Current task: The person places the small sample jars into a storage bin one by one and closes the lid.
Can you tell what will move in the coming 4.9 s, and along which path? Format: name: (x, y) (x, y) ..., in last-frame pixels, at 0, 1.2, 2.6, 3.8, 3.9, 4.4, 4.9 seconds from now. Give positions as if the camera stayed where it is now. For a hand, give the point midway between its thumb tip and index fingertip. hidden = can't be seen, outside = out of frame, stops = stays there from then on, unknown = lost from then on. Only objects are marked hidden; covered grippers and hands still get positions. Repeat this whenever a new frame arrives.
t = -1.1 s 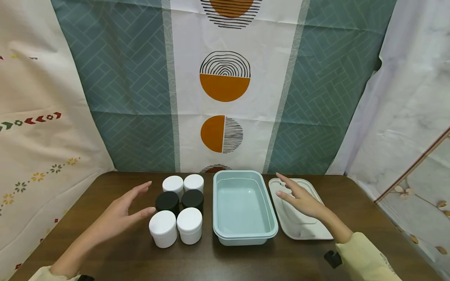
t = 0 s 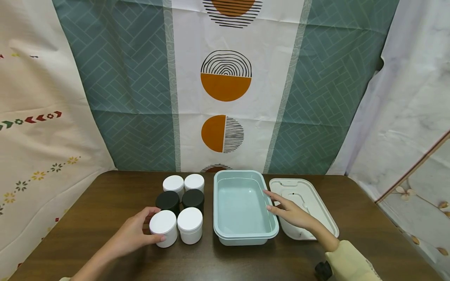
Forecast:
small white jar: (164, 228) (161, 216) (234, 204) (256, 219) stops
left hand: (161, 225) (159, 214) (232, 201) (255, 218) (255, 218) (255, 220) (249, 213)

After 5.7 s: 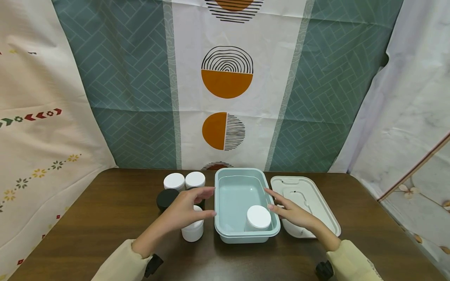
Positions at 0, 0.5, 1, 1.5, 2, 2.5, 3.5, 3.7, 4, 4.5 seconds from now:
small white jar: (193, 227) (193, 227) (192, 222) (192, 223) (192, 221) (195, 213) (225, 202) (230, 203) (232, 208) (235, 215)
left hand: (213, 202) (193, 208) (189, 214) (190, 218) (190, 216) (193, 209) (224, 199) (228, 200) (231, 205) (234, 213)

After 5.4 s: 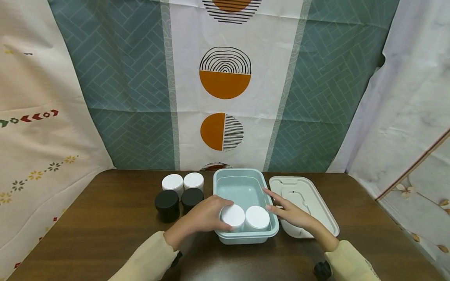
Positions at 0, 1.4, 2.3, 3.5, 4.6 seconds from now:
small black jar: (167, 205) (167, 205) (166, 206) (194, 179) (246, 188)
left hand: (231, 217) (163, 195) (164, 200) (191, 175) (245, 183)

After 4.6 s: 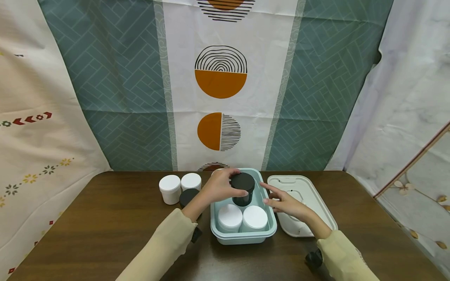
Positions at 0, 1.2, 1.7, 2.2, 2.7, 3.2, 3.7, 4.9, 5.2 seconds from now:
small black jar: (243, 188) (250, 195) stops
small black jar: (188, 199) (188, 199) (188, 199) (188, 199) (188, 199) (188, 199) (191, 204) (191, 188) (197, 179)
left hand: (242, 183) (249, 193) (246, 193) (237, 192) (214, 189) (193, 192) (189, 197) (188, 181) (194, 173)

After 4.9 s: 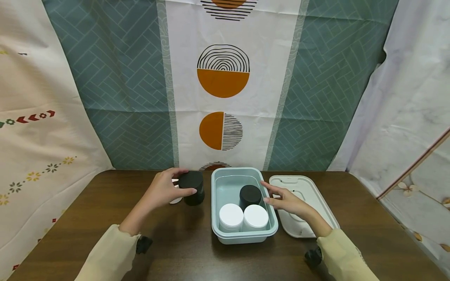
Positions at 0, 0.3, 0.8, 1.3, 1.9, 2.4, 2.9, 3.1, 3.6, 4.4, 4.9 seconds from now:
small black jar: (193, 187) (199, 179) (218, 175) (227, 180) (228, 190) (228, 193) stops
left hand: (189, 181) (196, 172) (215, 168) (225, 174) (227, 185) (228, 190) (227, 195) (227, 194) (219, 187) (178, 174) (169, 181)

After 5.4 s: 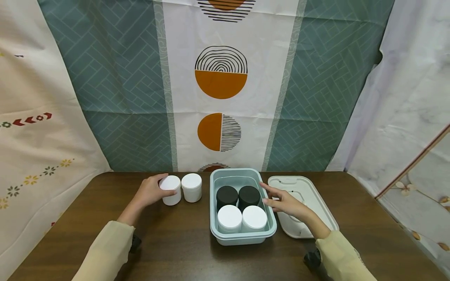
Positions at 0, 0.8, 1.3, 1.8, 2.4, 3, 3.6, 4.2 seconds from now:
small white jar: (171, 190) (173, 164) (201, 158) (223, 162) (239, 172) (244, 179) (246, 182) (247, 183)
left hand: (168, 183) (170, 159) (198, 152) (222, 157) (238, 168) (243, 177) (243, 181) (239, 185)

